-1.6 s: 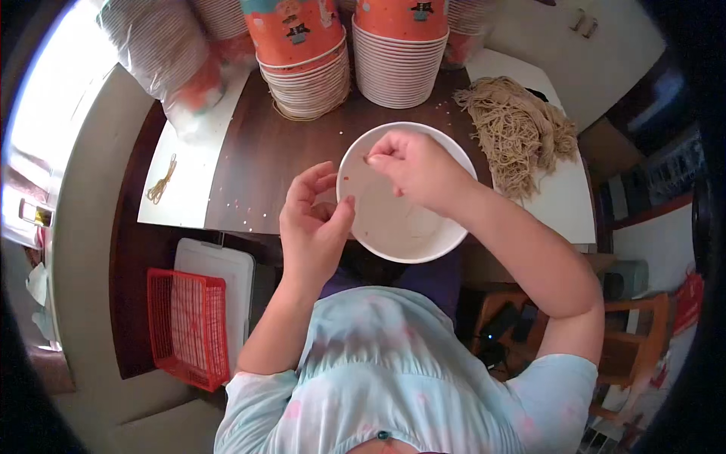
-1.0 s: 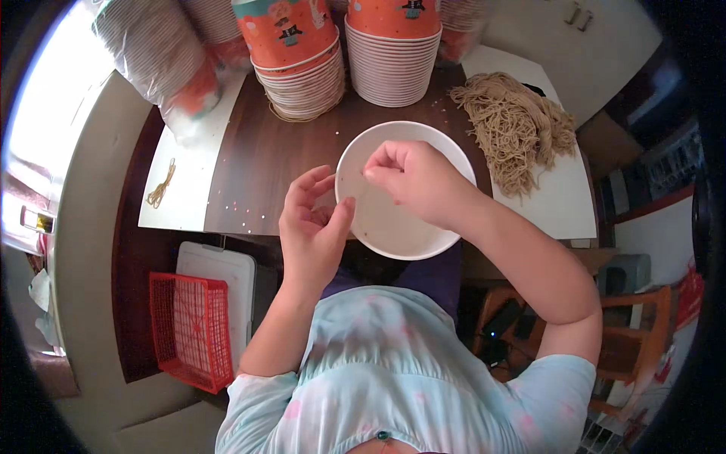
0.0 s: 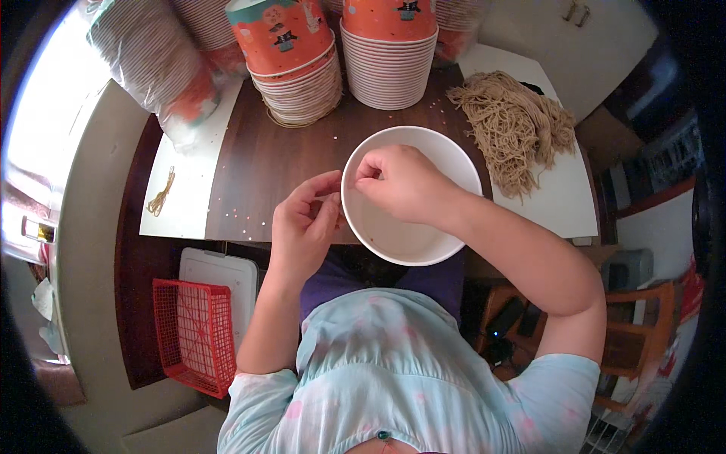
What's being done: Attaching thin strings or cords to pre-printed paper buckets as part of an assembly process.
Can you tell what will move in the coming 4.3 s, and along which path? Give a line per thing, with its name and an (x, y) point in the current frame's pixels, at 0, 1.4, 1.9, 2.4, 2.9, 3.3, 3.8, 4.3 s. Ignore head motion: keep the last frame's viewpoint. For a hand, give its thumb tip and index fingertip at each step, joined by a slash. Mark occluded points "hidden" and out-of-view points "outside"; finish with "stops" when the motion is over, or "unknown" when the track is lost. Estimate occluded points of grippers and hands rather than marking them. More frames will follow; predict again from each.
orange printed paper bucket: (411, 197) (412, 177) (396, 184) (391, 187) (380, 196) (384, 190) (361, 211) (344, 166)
thin tan string: (353, 187) (354, 201) (361, 203) (343, 216) (358, 222) (360, 220) (341, 262) (353, 221)
left hand: (337, 195)/(340, 177) (316, 209)/(321, 213) (353, 201)/(366, 200) (328, 222)/(340, 220) (321, 220)/(332, 220) (325, 214)/(335, 214) (317, 258)/(318, 251) (342, 230)/(343, 226)
right hand: (362, 184)/(366, 183) (393, 267)/(388, 207) (375, 217)/(378, 204) (356, 239)/(352, 220) (368, 220)/(374, 215) (352, 236)/(350, 222) (350, 281)/(362, 280) (374, 229)/(374, 227)

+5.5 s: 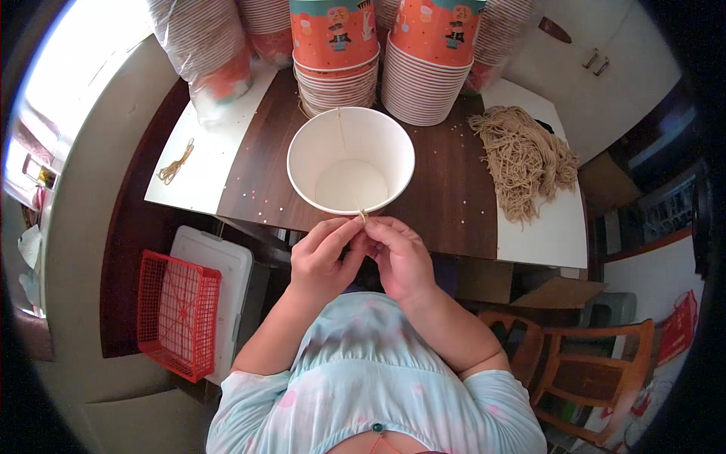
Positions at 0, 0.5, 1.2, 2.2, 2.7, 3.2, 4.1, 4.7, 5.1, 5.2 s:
orange printed paper bucket: (351, 163) (348, 165) (354, 162) (361, 162) (403, 187) (320, 94) (339, 19) (334, 27) stops
orange printed paper bucket: (437, 30) (437, 30) (437, 30) (437, 30) (437, 30) (437, 30) (437, 30) (433, 19) outside outside
thin tan string: (363, 216) (354, 221) (351, 218) (339, 203) (392, 199) (295, 204) hidden hidden hidden hidden
left hand: (358, 232)/(359, 220) (355, 238)/(354, 230) (343, 225)/(344, 223) (330, 232)/(332, 232) (334, 229)/(333, 230) (275, 164)/(267, 117) (323, 33)/(303, 17) (413, 73)/(371, 30) (439, 68)/(388, 23) (438, 72)/(390, 27)
right hand: (374, 218)/(362, 218) (367, 214)/(354, 220) (375, 220)/(379, 219) (357, 227)/(363, 223) (436, 154)/(448, 131) (389, 142)/(417, 72) (337, 34)/(377, 2) (438, 14)/outside outside outside

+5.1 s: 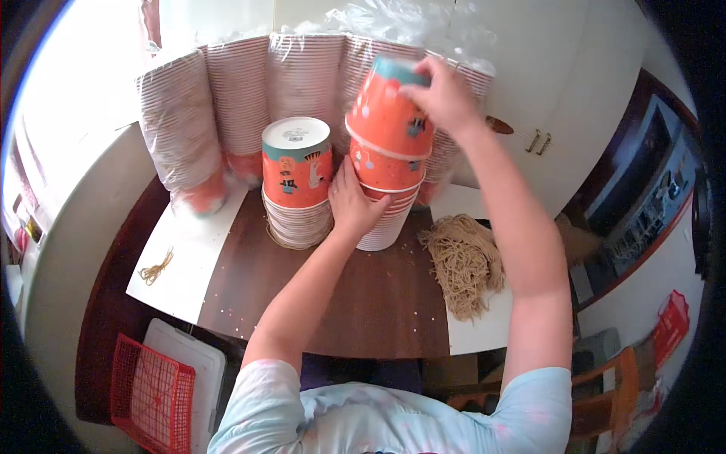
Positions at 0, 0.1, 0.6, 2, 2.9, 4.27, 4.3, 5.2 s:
orange printed paper bucket: (394, 110) (416, 63) (391, 259) (353, 297) (356, 300) stops
thin tan string: hidden hidden hidden hidden hidden (487, 185) (488, 181) (389, 341)
left hand: (389, 196)/(345, 156) (388, 201)/(347, 160) (336, 265)/(342, 242) (311, 278)/(310, 261) (318, 294)/(318, 277) (428, 228)/(426, 217) (435, 220)/(433, 206) (387, 306)/(386, 319)
right hand: (405, 89)/(423, 72) (443, 51)/(467, 41) (430, 285)/(417, 274) (461, 294)/(465, 288) (458, 280)/(462, 279) (502, 174)/(504, 182) (509, 164)/(508, 171) (389, 313)/(384, 266)

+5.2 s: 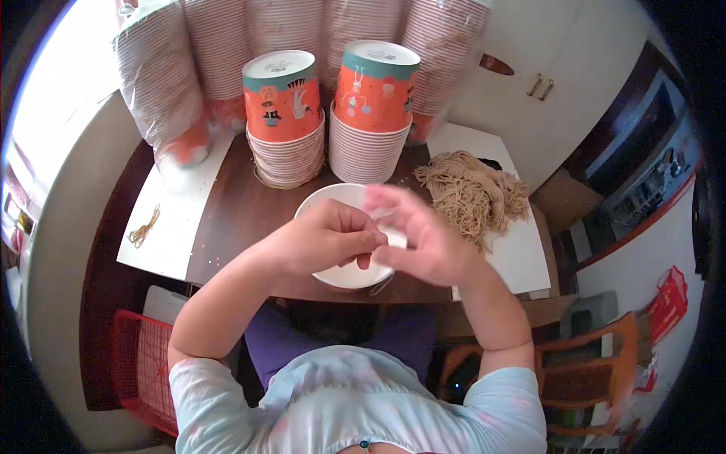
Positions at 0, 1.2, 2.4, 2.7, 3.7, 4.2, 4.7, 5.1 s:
orange printed paper bucket: (349, 238) (349, 238) (357, 245) (368, 242) (340, 216) stops
thin tan string: (383, 279) (351, 295) (320, 216) (411, 226) (345, 264) (325, 271) (322, 268) (319, 265)
left hand: (380, 237)/(379, 254) (339, 297)/(342, 286) (311, 231)/(313, 214) (315, 234)/(321, 232) (306, 262)/(313, 258) (330, 288)/(312, 250) (321, 285)/(305, 250) (320, 283)/(306, 247)
right hand: (382, 246)/(375, 193) (359, 291)/(361, 282) (323, 219)/(327, 223) (325, 231)/(328, 234) (354, 279)/(363, 282) (349, 294)/(349, 281) (339, 292)/(338, 281) (330, 283)/(328, 274)

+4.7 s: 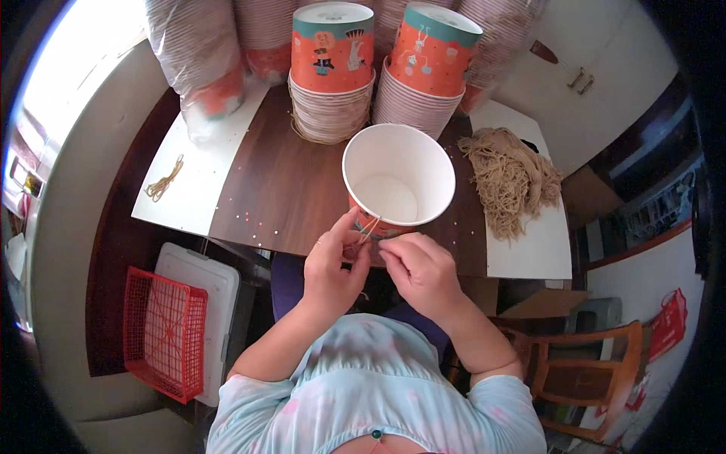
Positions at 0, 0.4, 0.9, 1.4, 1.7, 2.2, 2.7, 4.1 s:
orange printed paper bucket: (397, 179) (395, 178) (394, 177) (394, 182) (377, 174) (360, 176) stops
thin tan string: (369, 228) (367, 225) (367, 227) (368, 232) (365, 231) (363, 235) (356, 234) (349, 238)
left hand: (364, 247)/(353, 207) (363, 245)/(354, 205) (359, 243)/(352, 209) (361, 243)/(350, 212) (361, 240)/(350, 221) (356, 244)/(339, 229) (356, 246)/(336, 226) (348, 249)/(331, 224)
right hand: (385, 256)/(387, 244) (376, 246)/(377, 236) (379, 250)/(385, 228) (380, 252)/(380, 246) (372, 244)/(371, 231) (373, 237)/(359, 233) (365, 240)/(361, 235) (357, 243)/(353, 238)

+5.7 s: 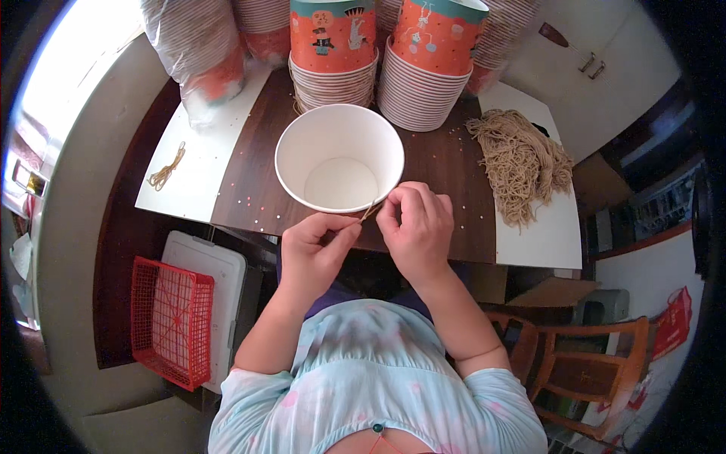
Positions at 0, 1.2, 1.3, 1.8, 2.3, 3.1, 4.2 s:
orange printed paper bucket: (339, 160) (396, 175) (404, 171) (404, 171) (404, 171) (410, 172) (403, 209)
thin tan string: (370, 211) (376, 215) (406, 213) (398, 199) (390, 194) (455, 181) (416, 238)
left hand: (352, 229)/(353, 224) (292, 220)/(293, 229) (344, 197)/(341, 204) (370, 203)/(368, 221) (369, 181)/(386, 203) (359, 168)/(346, 158) (351, 175)/(370, 153)
right hand: (390, 201)/(398, 201) (445, 220)/(430, 178) (408, 229)/(389, 158) (422, 195)/(418, 155) (397, 199)/(393, 187) (433, 138)/(434, 132) (453, 189)/(455, 190)

